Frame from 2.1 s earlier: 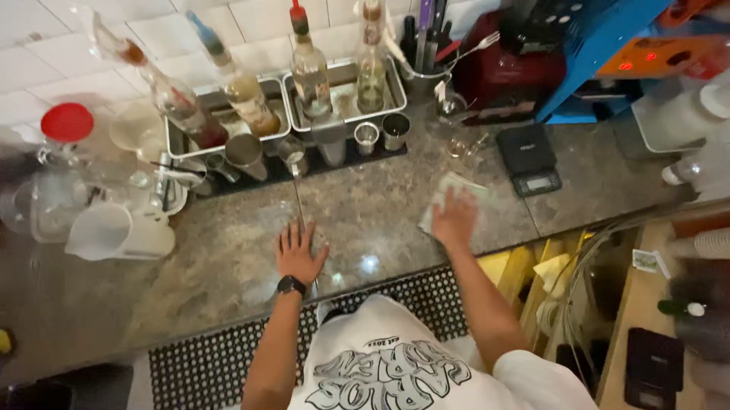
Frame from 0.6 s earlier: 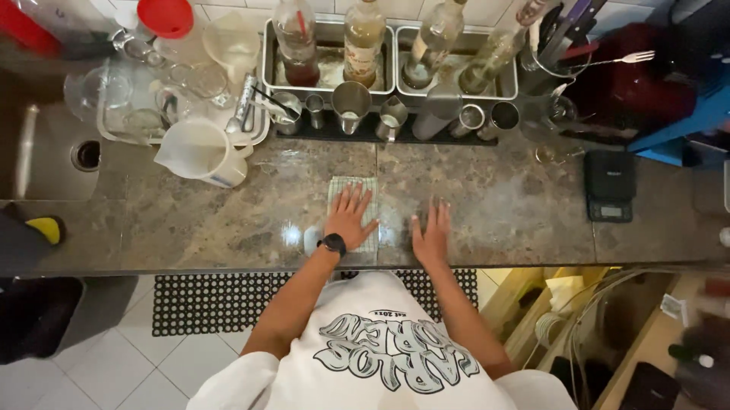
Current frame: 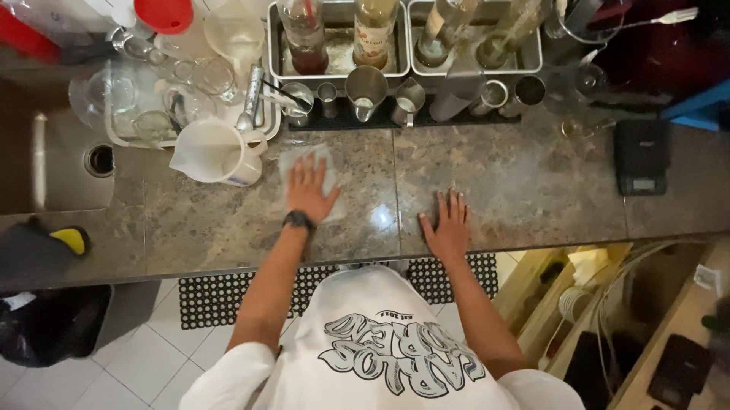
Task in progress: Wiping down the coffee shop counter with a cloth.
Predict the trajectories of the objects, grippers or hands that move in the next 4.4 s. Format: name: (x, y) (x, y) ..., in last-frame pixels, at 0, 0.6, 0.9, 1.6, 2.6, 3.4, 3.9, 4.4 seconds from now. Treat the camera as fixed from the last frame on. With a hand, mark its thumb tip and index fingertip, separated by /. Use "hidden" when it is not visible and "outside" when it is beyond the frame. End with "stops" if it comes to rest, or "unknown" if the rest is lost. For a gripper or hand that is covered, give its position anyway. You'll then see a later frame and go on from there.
pale green checked cloth: (310, 182) (299, 208) (359, 194) (374, 209) (409, 237) (432, 231) (421, 221) (468, 202)
dark red syrup bottle with white pump: (305, 32) (305, 32) (305, 32) (305, 32) (305, 32) (305, 32) (305, 32) (298, 2)
left hand: (340, 187)/(322, 158) (327, 211)/(314, 182) (383, 208)/(380, 179) (396, 224)/(396, 194) (401, 231)/(408, 206) (379, 220)/(371, 190) (375, 224)/(365, 189) (319, 3)/outside
right hand: (420, 214)/(439, 192) (422, 214)/(435, 194) (426, 215)/(437, 196) (428, 217)/(435, 199) (408, 232)/(414, 211) (414, 245)/(416, 214) (398, 235)/(406, 207) (441, 206)/(462, 184)

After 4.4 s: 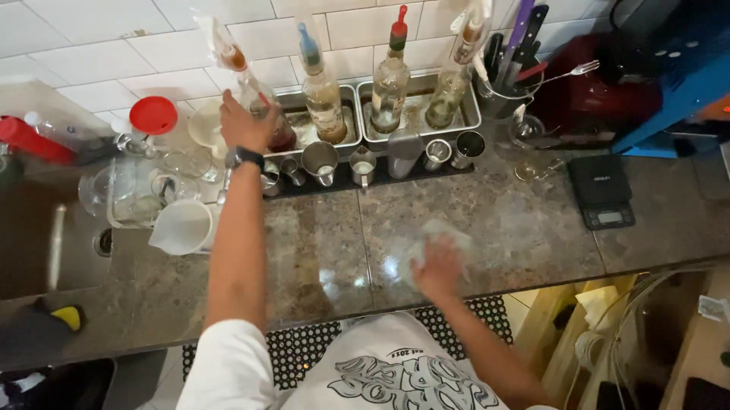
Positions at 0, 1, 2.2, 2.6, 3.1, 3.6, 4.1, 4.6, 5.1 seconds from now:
pale green checked cloth: (436, 253) (439, 243) (443, 239) stops
pale syrup bottle with white pump: (451, 89) (451, 89) (451, 89) (451, 89) (451, 89) (451, 89) (451, 89) (440, 91) (433, 88)
left hand: (277, 107)/(226, 90) (280, 100)/(228, 76) (273, 100)/(221, 94) (267, 111)/(227, 77) (266, 110)/(232, 71) (397, 106)/(366, 61) (404, 104)/(381, 64) (450, 93)/(425, 57) (447, 82)/(425, 60)
right hand: (411, 260)/(428, 237) (418, 247)/(433, 222) (422, 242)/(435, 219) (424, 241)/(438, 217) (425, 242)/(439, 219) (423, 240)/(438, 215) stops

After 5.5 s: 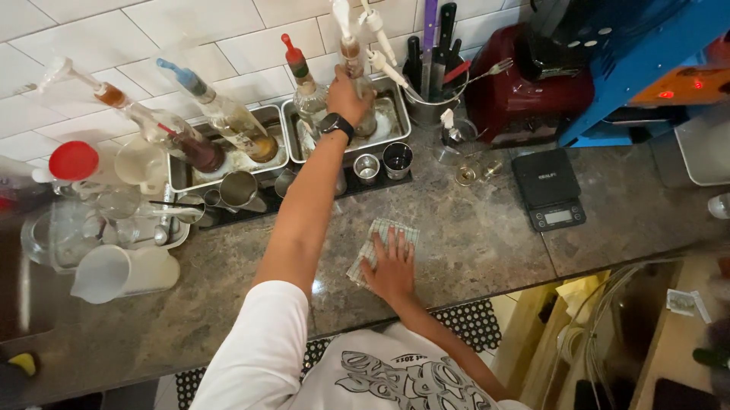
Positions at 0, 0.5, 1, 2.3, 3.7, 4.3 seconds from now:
pale green checked cloth: (383, 254) (382, 254) (381, 251) (368, 268) (394, 259) (456, 239)
pale syrup bottle with white pump: (360, 96) (361, 98) (359, 101) (350, 111) stops
left hand: (370, 90)/(344, 70) (364, 82)/(352, 54) (365, 78)/(335, 59) (327, 289)/(319, 265) (330, 286)/(325, 264) (330, 280)/(324, 261)
right hand: (362, 259)/(377, 230) (361, 260)/(376, 232) (360, 258)/(373, 231) (345, 278)/(357, 247) (371, 262)/(390, 241) (431, 238)/(455, 218)

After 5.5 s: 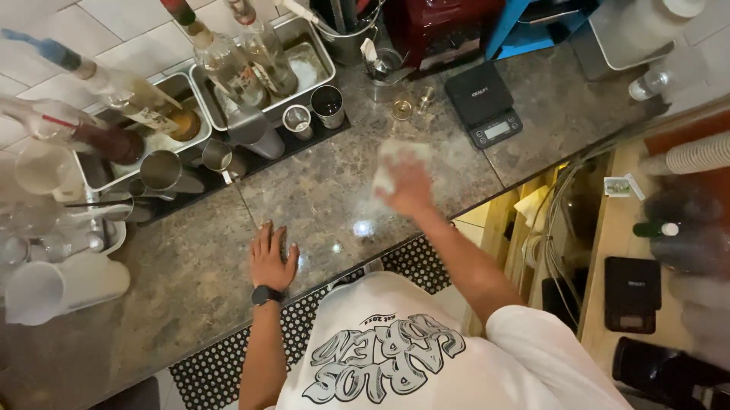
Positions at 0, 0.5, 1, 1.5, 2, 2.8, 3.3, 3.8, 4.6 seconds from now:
pale green checked cloth: (401, 169) (417, 168) (404, 185) (327, 229) (295, 211) (314, 247) (370, 196) (453, 182) (470, 176)
left hand: (296, 245)/(285, 227) (294, 243)/(283, 224) (295, 244)/(284, 225) (285, 245)/(272, 227) (272, 245)/(261, 230) (271, 248)/(253, 227) (272, 251)/(253, 231) (277, 251)/(256, 230) (327, 216)/(304, 201)
right hand: (376, 189)/(384, 154) (392, 178)/(408, 157) (381, 194)/(396, 165) (311, 243)/(304, 216) (276, 235)/(275, 202) (303, 269)/(298, 239) (347, 206)/(358, 185) (430, 179)/(451, 155) (447, 177)/(463, 151)

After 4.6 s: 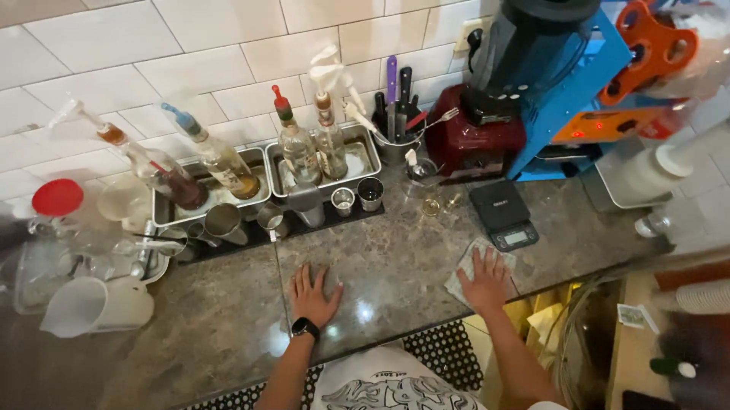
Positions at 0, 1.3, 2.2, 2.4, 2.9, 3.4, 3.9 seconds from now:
pale green checked cloth: (480, 271) (441, 257) (376, 279) (376, 305) (389, 278) (410, 257) (444, 259)
right hand: (459, 269)/(475, 247) (421, 261)/(431, 235) (353, 289)/(358, 262) (358, 318)/(356, 289) (369, 291)/(375, 264) (391, 266)/(402, 242) (424, 259)/(440, 239)

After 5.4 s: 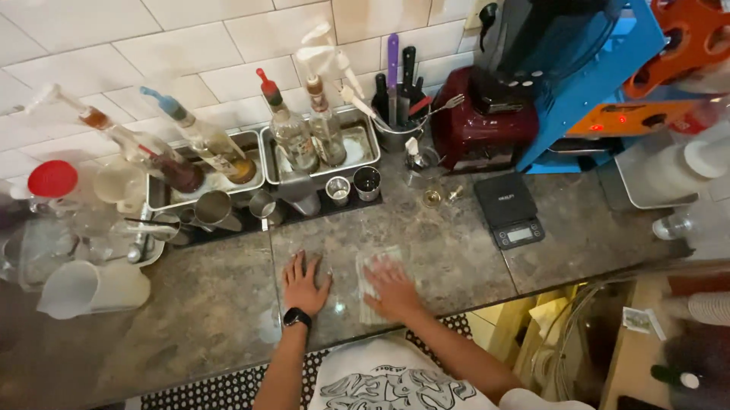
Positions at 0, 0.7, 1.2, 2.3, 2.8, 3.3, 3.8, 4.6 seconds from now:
pale green checked cloth: (381, 285) (362, 289) (392, 272) (432, 274) (422, 284) (407, 298) (378, 309) (398, 293)
right hand: (365, 298)/(365, 268) (341, 300)/(346, 270) (371, 277)/(387, 248) (411, 277)/(425, 247) (402, 290)/(411, 260) (389, 310)/(395, 281) (361, 322)/(362, 289) (382, 299)/(383, 272)

